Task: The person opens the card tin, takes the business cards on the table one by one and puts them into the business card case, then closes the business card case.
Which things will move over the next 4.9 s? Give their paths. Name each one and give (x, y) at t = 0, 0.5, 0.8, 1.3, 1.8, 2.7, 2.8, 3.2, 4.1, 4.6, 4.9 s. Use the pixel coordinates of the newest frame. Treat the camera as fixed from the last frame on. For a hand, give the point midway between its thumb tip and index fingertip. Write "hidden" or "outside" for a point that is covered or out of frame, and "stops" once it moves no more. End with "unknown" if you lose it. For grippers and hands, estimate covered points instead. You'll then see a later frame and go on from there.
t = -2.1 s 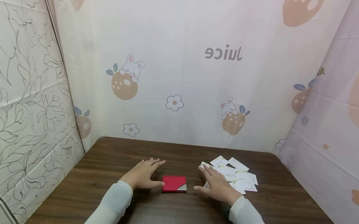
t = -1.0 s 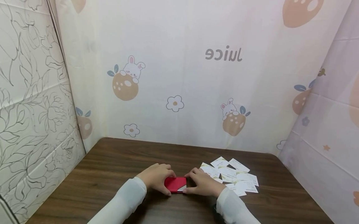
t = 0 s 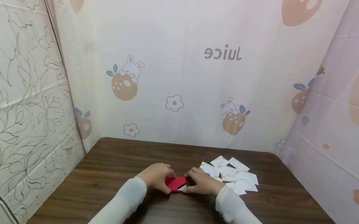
left hand: (178, 186) (176, 182) (175, 176) (174, 167) (175, 163) (175, 169) (175, 170) (175, 171) (172, 179) stops

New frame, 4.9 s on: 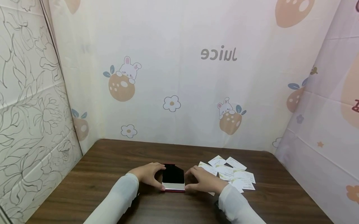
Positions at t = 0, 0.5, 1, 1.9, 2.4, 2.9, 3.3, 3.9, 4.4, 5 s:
white business card: (225, 170) hidden hidden (223, 169) (224, 169) (224, 169) (225, 169) (225, 165) (220, 163) (199, 164)
right hand: (191, 182) (210, 175) (221, 174) (231, 171) (231, 171) (231, 170) (233, 165) (233, 162) (227, 159) (207, 160)

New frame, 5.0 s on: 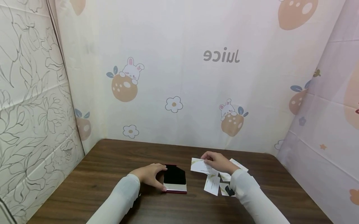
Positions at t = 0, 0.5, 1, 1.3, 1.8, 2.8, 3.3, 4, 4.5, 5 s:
white business card: (201, 166) (184, 170) (175, 173) (175, 175) (175, 178) (175, 181) stops
right hand: (209, 162) (192, 165) (182, 168) (182, 170) (181, 174) (182, 181) (182, 183) (183, 182) (188, 176) (206, 172)

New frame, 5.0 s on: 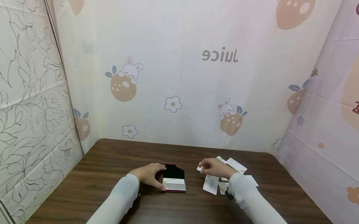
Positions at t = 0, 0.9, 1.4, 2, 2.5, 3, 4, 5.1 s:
white business card: (202, 168) (207, 168) (206, 168) (207, 166) (208, 165) (209, 165) (194, 163) (174, 175)
right hand: (205, 171) (213, 170) (212, 171) (212, 168) (212, 165) (214, 162) (200, 159) (178, 170)

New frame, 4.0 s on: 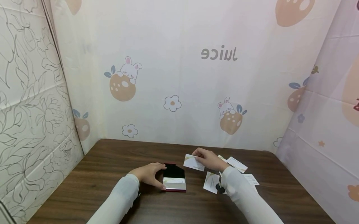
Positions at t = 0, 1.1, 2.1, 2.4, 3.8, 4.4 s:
white business card: (194, 162) (174, 174) (174, 180) stops
right hand: (200, 158) (178, 170) (179, 179) (180, 180) (190, 176) (218, 175)

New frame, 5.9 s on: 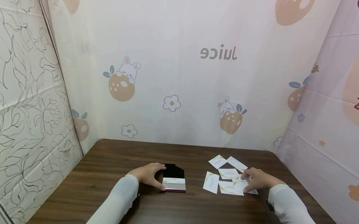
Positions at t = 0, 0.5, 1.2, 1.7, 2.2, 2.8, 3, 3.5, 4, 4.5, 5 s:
white business card: (245, 186) (244, 186) (244, 185) (245, 184) (243, 182) (230, 176) (220, 173) (194, 170) (178, 173) (174, 176) (174, 178)
right hand: (250, 186) (250, 186) (249, 185) (250, 180) (249, 177) (236, 171) (226, 168) (200, 164) (184, 168) (179, 172) (180, 176)

